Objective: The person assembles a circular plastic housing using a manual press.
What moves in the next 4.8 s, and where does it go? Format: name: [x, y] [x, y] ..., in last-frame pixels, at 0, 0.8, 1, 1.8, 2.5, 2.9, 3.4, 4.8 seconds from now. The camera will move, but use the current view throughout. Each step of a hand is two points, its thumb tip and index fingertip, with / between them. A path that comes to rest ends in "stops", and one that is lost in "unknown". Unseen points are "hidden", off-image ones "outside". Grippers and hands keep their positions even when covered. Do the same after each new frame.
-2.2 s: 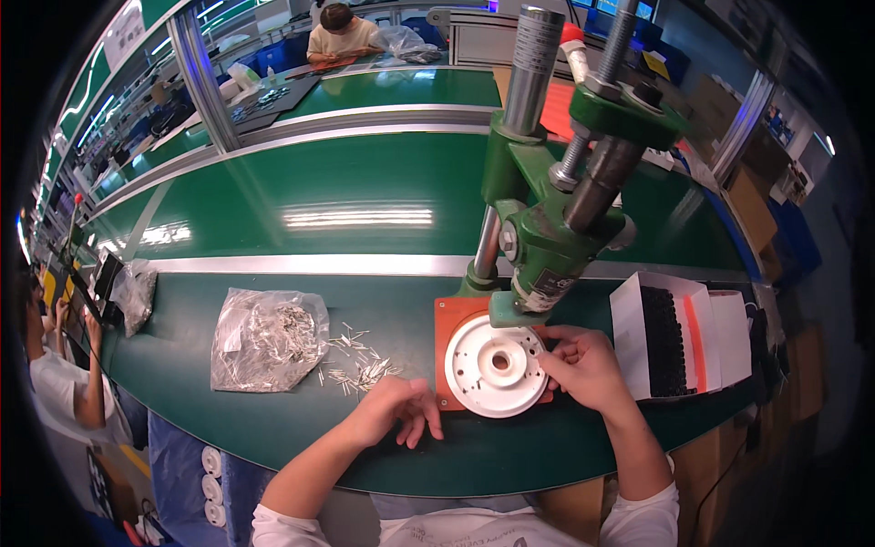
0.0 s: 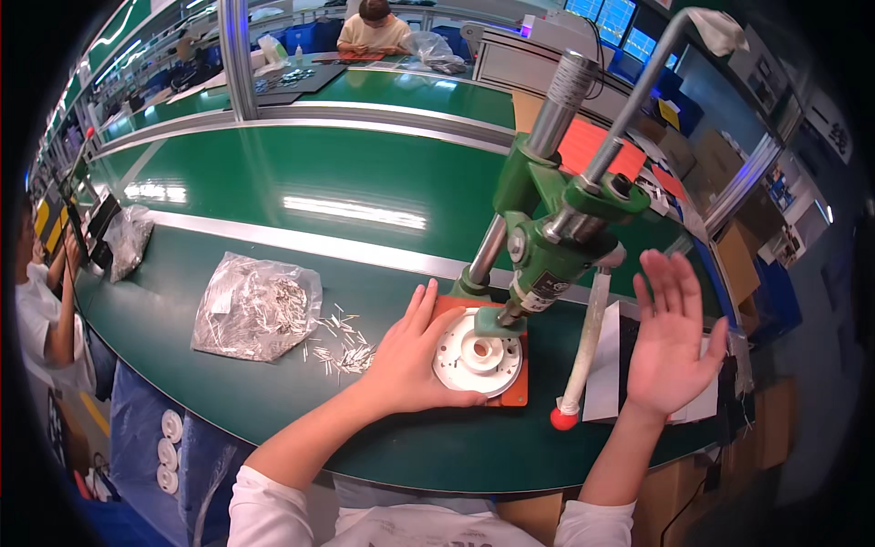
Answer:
press lever with red knob: [587, 345] [575, 337] [648, 368] [605, 141] [612, 174] stops
small black cylindrical insert: hidden hidden hidden hidden hidden [672, 345] [536, 375] [512, 350]
right hand: [730, 317]/[676, 252] [543, 394]/[571, 367] [593, 463]/[661, 429] [594, 177]/[571, 199] [647, 358]/[645, 353] [666, 354]/[665, 345] [541, 380]/[544, 359] [511, 358]/[521, 329]

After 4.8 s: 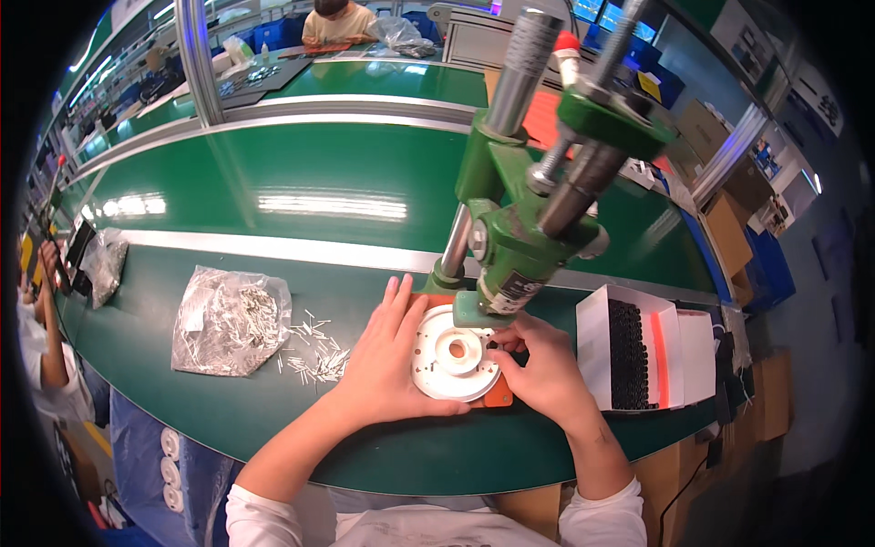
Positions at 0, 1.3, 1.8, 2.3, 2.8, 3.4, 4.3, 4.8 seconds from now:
white round plastic housing: [455, 354] [357, 201] [319, 199] [281, 197] [245, 196] stops
white round plastic housing: hidden hidden hidden hidden [593, 492] [462, 431] [262, 303] [292, 320]
left hand: [460, 403]/[438, 298] [374, 229]/[323, 180] [311, 285]/[309, 261] [273, 293]/[287, 296] [273, 309]/[291, 317] [346, 400]/[356, 354] [191, 312]/[272, 251] [213, 314]/[324, 264]
right hand: [493, 354]/[502, 322] [530, 368]/[529, 376] [595, 480]/[589, 483] [597, 453]/[597, 460] [602, 508]/[600, 504] [487, 470]/[486, 472] [370, 381]/[371, 381] [379, 416]/[356, 399]

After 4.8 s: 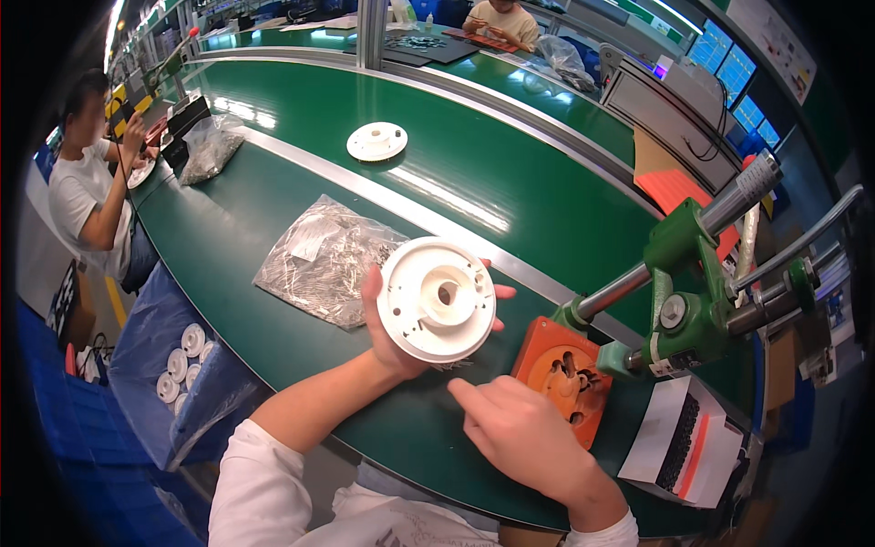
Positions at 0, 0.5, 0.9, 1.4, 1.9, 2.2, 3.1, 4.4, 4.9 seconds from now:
white round plastic housing: [436, 299] [476, 374] [484, 381] [476, 386] [475, 385] [464, 389] [455, 386] [406, 280] [423, 295]
left hand: [353, 258]/[483, 259] [437, 411]/[520, 327] [441, 446]/[526, 318] [424, 439]/[517, 328] [419, 430]/[518, 333] [396, 380]/[512, 363] [355, 329]/[504, 368] [313, 238]/[459, 232] [335, 248]/[480, 256]
right hand: [476, 420]/[465, 397] [518, 377]/[521, 364] [521, 375]/[524, 360] [520, 367]/[526, 353] [519, 369]/[524, 355] [520, 384]/[517, 367] [519, 388]/[515, 367] [460, 330]/[460, 331] [502, 379]/[501, 368]

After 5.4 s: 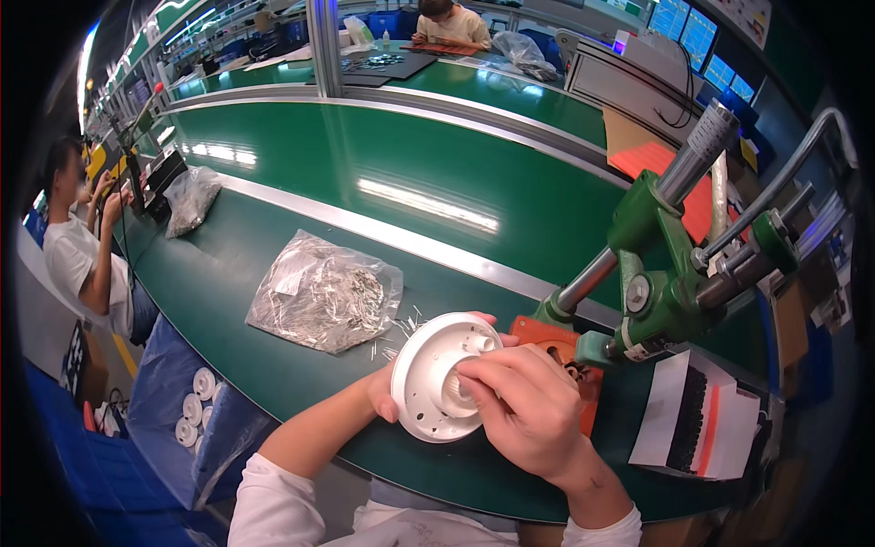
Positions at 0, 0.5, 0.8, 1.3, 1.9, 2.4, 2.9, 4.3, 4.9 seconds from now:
white round plastic housing: [446, 377] [440, 377] [436, 371] [452, 391] [463, 391] [460, 390] [465, 397] [541, 391] [538, 387]
small metal pin: [455, 371] [475, 374] [476, 390] [450, 400] [453, 398] [455, 396] hidden hidden hidden
left hand: [394, 423]/[489, 317] [380, 434]/[482, 306] [375, 424]/[474, 301] [386, 469]/[469, 312] [427, 471]/[467, 320] [420, 471]/[468, 310] [407, 469]/[490, 319] [493, 431]/[514, 349] [507, 434]/[530, 327]
right hand: [472, 381]/[471, 367] [487, 383]/[495, 369] [492, 401]/[495, 385] [465, 410]/[472, 399] [473, 411]/[478, 402] [473, 410]/[471, 403] [477, 407]/[471, 398] [581, 394]/[584, 368] [575, 400]/[588, 372]

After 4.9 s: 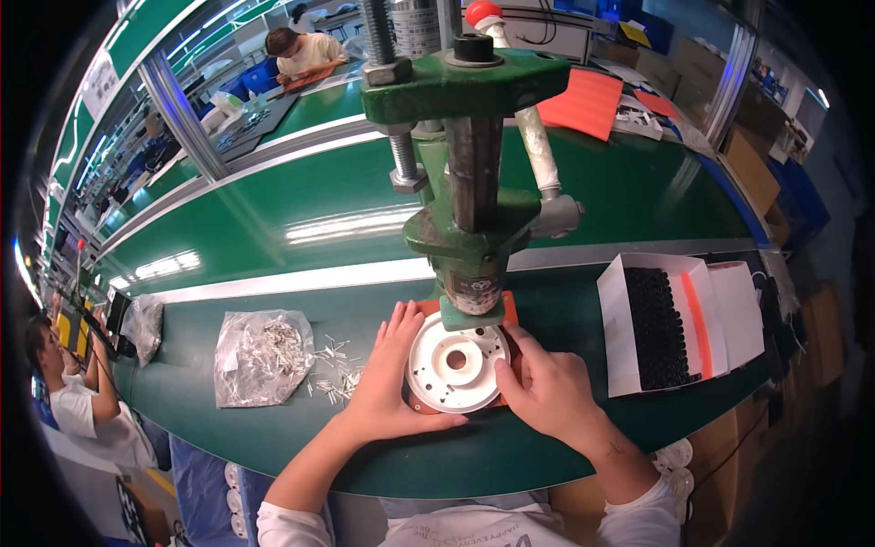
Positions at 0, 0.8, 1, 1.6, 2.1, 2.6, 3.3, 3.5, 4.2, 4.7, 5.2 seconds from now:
press lever with red knob: [530, 126] [530, 126] [530, 126] [530, 126] [530, 126] [530, 126] [657, 117] [637, 334] [582, 312] [638, 339] [515, 72]
left hand: [454, 419]/[422, 311] [451, 402]/[437, 297] [446, 403]/[439, 298] [444, 411]/[451, 303] [462, 406]/[450, 310] [464, 405]/[441, 306] [469, 400]/[424, 287] [472, 397]/[424, 286] [474, 401]/[434, 293] [470, 401]/[432, 295] [462, 404]/[430, 299]
right hand: [503, 363]/[510, 327] [484, 400]/[511, 332] [486, 402]/[511, 336] [487, 410]/[516, 351] [494, 402]/[514, 350] [547, 374]/[560, 337] [711, 146]/[624, 56] [694, 375]/[715, 235] [555, 375]/[557, 357] [644, 453]/[712, 384] [529, 125]/[523, 132]

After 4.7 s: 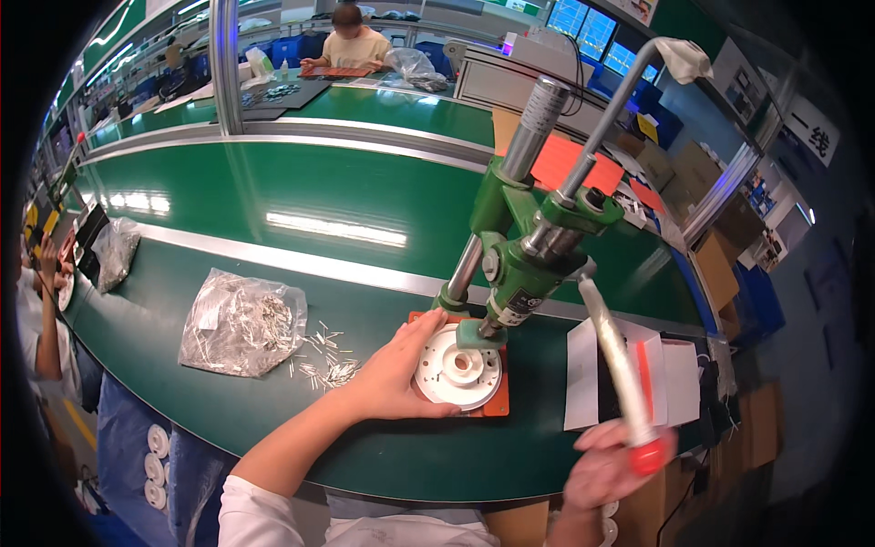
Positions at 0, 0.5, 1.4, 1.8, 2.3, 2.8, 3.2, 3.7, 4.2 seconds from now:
white round plastic housing: [458, 366] [455, 366] [453, 368] [454, 377] [431, 391] [445, 408] [443, 401] [438, 406] [421, 404]
press lever with red knob: [618, 362] [578, 157] [566, 136] stops
small black cylindrical insert: hidden hidden hidden [638, 373] [623, 389] [496, 420] [512, 412] [485, 407] [459, 425]
left hand: [451, 409]/[439, 308] [443, 410]/[436, 312] [448, 413]/[436, 305] [445, 425]/[432, 310] [426, 445]/[406, 319] [434, 465]/[423, 339] [437, 459]/[424, 336] [434, 464]/[426, 336] [408, 465]/[430, 343]
right hand: [611, 454]/[662, 411] [571, 197]/[560, 199] [625, 374]/[625, 372] [639, 373]/[638, 368] [622, 397]/[627, 380] [496, 431]/[501, 411] [504, 421]/[506, 401] [489, 414]/[490, 395] [460, 437]/[459, 414]

